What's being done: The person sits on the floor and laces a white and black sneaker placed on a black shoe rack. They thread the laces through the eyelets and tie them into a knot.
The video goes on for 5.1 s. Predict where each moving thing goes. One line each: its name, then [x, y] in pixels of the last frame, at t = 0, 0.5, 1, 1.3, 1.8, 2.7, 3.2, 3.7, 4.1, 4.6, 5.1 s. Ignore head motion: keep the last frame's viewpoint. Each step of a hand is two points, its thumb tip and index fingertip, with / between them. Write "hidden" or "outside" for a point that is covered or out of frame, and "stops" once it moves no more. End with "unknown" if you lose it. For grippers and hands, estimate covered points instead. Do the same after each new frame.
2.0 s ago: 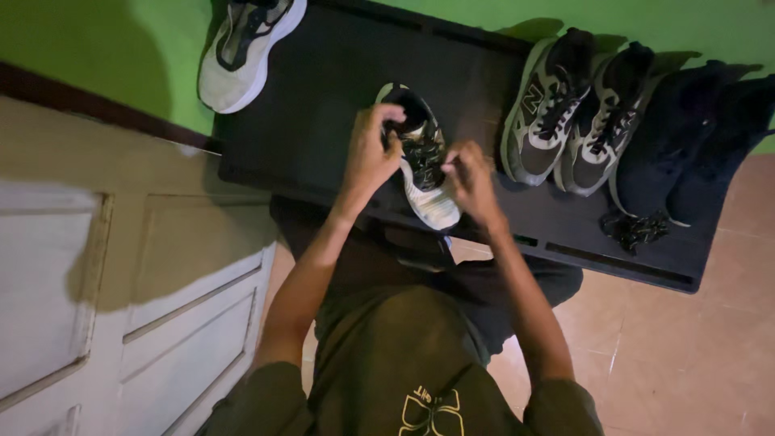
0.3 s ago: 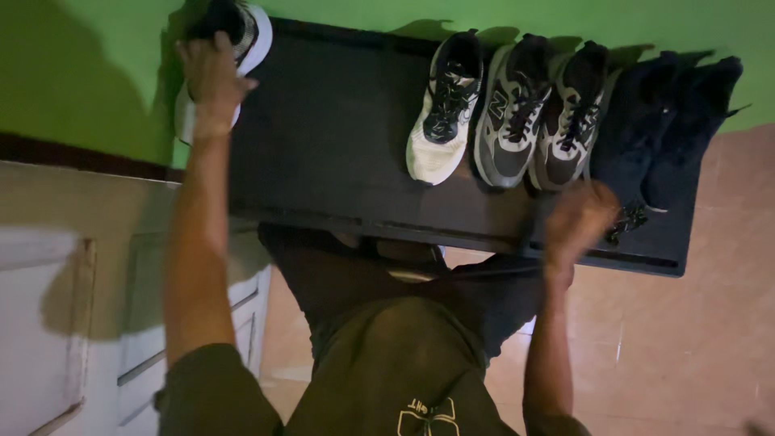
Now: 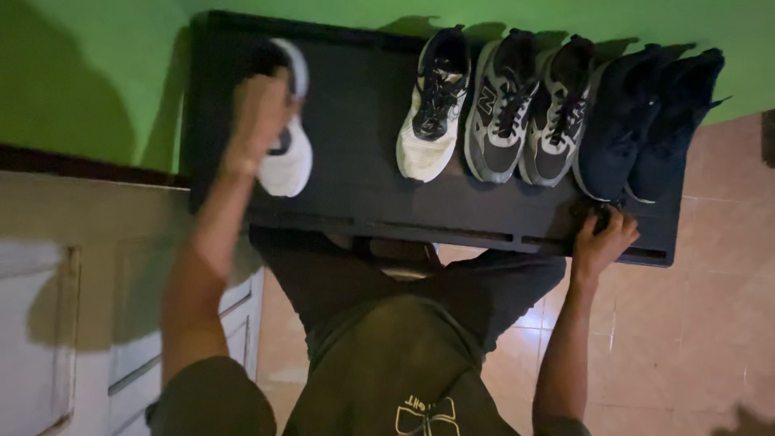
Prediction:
white and black sneaker: [281, 119] [338, 135] [330, 141] [330, 141] [330, 141] [330, 141] [327, 140] [332, 141] [335, 141] [319, 135] [315, 137]
black speckled shoelace: [602, 217] [513, 195] [408, 176] [439, 148] [437, 171] [376, 191] [416, 184] [409, 190] [413, 193] stops
left hand: [296, 100]/[285, 87] [368, 126]/[341, 98] [388, 156]/[397, 157] [346, 124]/[369, 140] [315, 150]/[313, 154] [359, 190]/[359, 193] [335, 164]/[335, 156] [343, 171]/[345, 165] [345, 169]/[349, 164] [327, 135]/[331, 120] [334, 144]/[329, 124]
right hand: [593, 214]/[607, 207] [510, 196]/[508, 193] [495, 161]/[486, 181] [614, 166]/[614, 197] [644, 181]/[661, 183] [445, 187]/[437, 169] [368, 177]/[366, 171] [357, 181]/[355, 175] [352, 178]/[355, 174] [335, 180]/[369, 150] [339, 172]/[363, 134]

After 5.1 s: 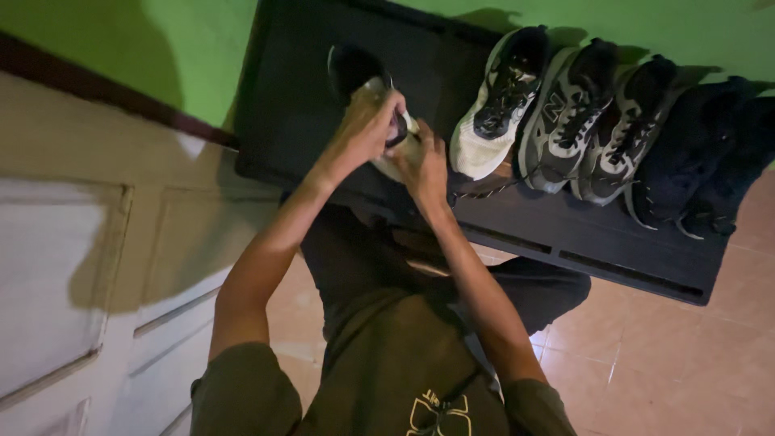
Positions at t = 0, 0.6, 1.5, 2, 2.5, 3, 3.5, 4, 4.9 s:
white and black sneaker: [378, 115] [378, 120] [376, 126] [385, 125] [389, 128] [382, 125] stops
black speckled shoelace: [484, 194] [479, 190] [537, 209] [555, 196] [526, 177] [501, 168] [485, 160] [472, 164] [483, 166]
left hand: [394, 125]/[397, 105] [326, 59]/[330, 44] [402, 168]/[395, 146] [400, 173]/[396, 147] [413, 153]/[411, 135] [485, 201]/[491, 201] [456, 187]/[447, 190] [411, 181]/[414, 177] [398, 151]/[400, 133]
right hand: [392, 155]/[424, 121] [403, 159]/[418, 151] [446, 188]/[458, 192] [773, 260]/[759, 275] [664, 144]/[653, 144] [568, 117]/[561, 115] [510, 156]/[525, 140] [441, 199]/[438, 184] [419, 168]/[420, 160]

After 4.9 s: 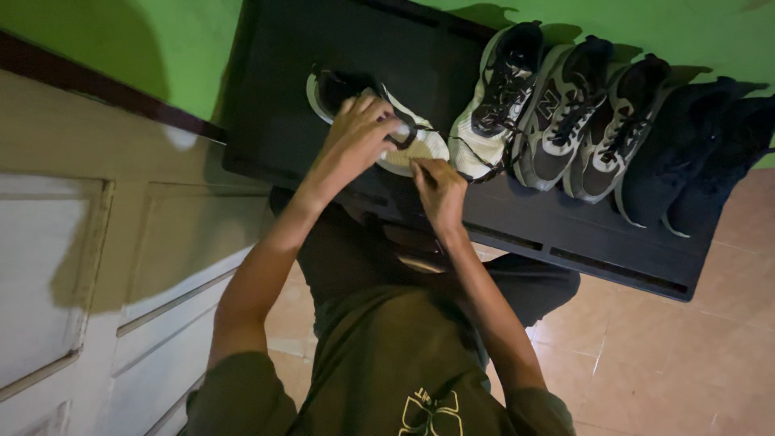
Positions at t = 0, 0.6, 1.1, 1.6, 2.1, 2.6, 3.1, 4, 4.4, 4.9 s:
white and black sneaker: [378, 124] [378, 124] [381, 127] [380, 127] [380, 130] [382, 133] [385, 134] [369, 124] [336, 99] [359, 124]
black speckled shoelace: [480, 166] [475, 170] [479, 169] [479, 169] [479, 171] [479, 170] [470, 162] [363, 125] [355, 123] [390, 154]
left hand: [394, 150]/[397, 132] [384, 143]/[389, 146] [394, 146]/[396, 147] [393, 148]/[397, 146] [388, 143]/[394, 145] [395, 149]/[396, 151] [332, 104]/[340, 108] [230, 21]/[225, 16] [302, 49]/[292, 55] [369, 128]/[360, 102]
right hand: [415, 167]/[417, 160] [400, 161]/[405, 156] [404, 162]/[409, 159] [402, 162]/[404, 160] [403, 161]/[403, 156] [400, 162]/[406, 156] [396, 187]/[424, 143] [405, 161]/[420, 120] [404, 143]/[410, 130] [418, 158]/[419, 156]

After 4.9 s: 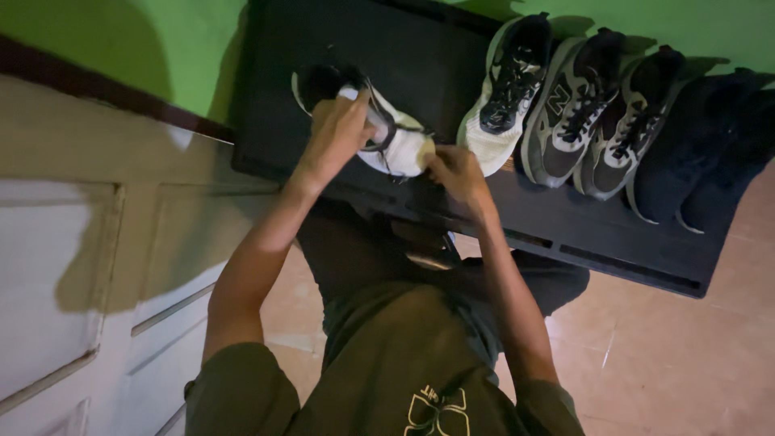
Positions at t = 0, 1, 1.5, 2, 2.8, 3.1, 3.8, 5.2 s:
black speckled shoelace: [397, 151] [394, 156] [358, 118] [379, 141] [392, 146] [374, 133] [391, 147] [387, 141]
left hand: [376, 125]/[367, 99] [356, 106]/[351, 104] unknown
right hand: [426, 155]/[427, 153] [452, 140]/[442, 128] [430, 147]/[415, 135] [417, 158]/[417, 145] [422, 153]/[429, 140] [430, 151]/[436, 138] [431, 150]/[438, 135] [430, 151]/[439, 131]

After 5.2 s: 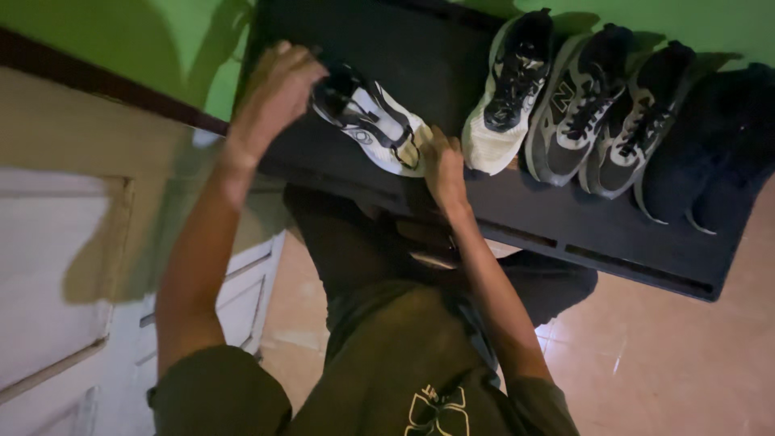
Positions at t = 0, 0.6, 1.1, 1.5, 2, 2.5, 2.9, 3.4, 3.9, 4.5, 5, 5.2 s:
black speckled shoelace: [383, 136] [382, 137] [349, 115] [351, 118] [360, 131] [344, 123] [349, 117] [373, 112] [503, 159] [535, 177] [547, 180] [525, 179]
left hand: [311, 78]/[321, 72] [363, 93]/[358, 91] [312, 53]/[301, 51] [323, 72]/[322, 61] [339, 117]/[342, 122] [322, 111]/[332, 86] [341, 106]/[340, 96] [373, 94]/[356, 87] [416, 160]/[419, 126] [400, 148]/[402, 113] stops
right hand: [426, 146]/[435, 125] [428, 146]/[434, 127] [425, 145]/[434, 127] [424, 146]/[434, 125] [417, 153]/[417, 141] [418, 156]/[415, 143] [415, 154]/[415, 145] [408, 158]/[422, 130] [632, 150]/[591, 169] [742, 207]/[719, 213] outside/[766, 221] outside/[754, 212]

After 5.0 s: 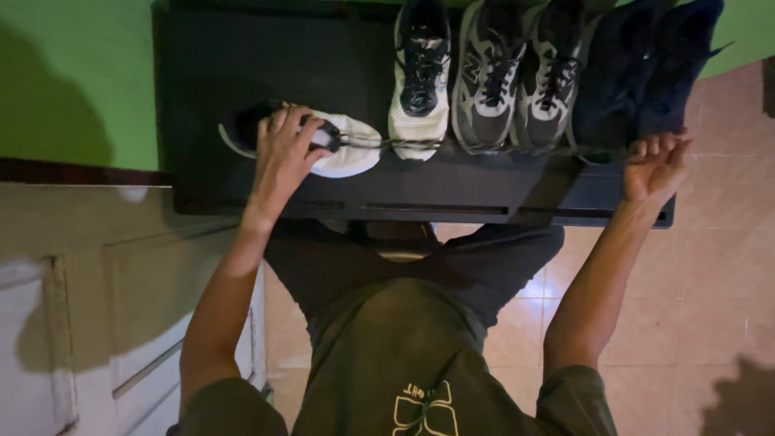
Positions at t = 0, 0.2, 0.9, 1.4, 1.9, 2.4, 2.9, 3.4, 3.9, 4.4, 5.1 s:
black speckled shoelace: [478, 148] [457, 152] [460, 152] [471, 163] [484, 162] [488, 157] [472, 160] [476, 161] [472, 161] [466, 168] [448, 173]
left hand: [329, 156]/[318, 121] [326, 157]/[317, 122] [323, 157]/[313, 126] [320, 156]/[312, 128] [322, 157]/[314, 131] [320, 157]/[312, 130] [325, 158]/[319, 134] [319, 140]/[322, 135] [315, 136]/[316, 136] [322, 129]/[321, 127] [313, 128]/[310, 114]
right hand: [701, 134]/[688, 130] [697, 131]/[674, 126] [562, 179]/[561, 172] [605, 192]/[595, 185] [639, 183]/[639, 177] [653, 169]/[652, 174] [649, 171]/[654, 182] [640, 169]/[647, 172] [666, 169]/[664, 171] [420, 155]/[412, 141] [333, 156]/[327, 136]

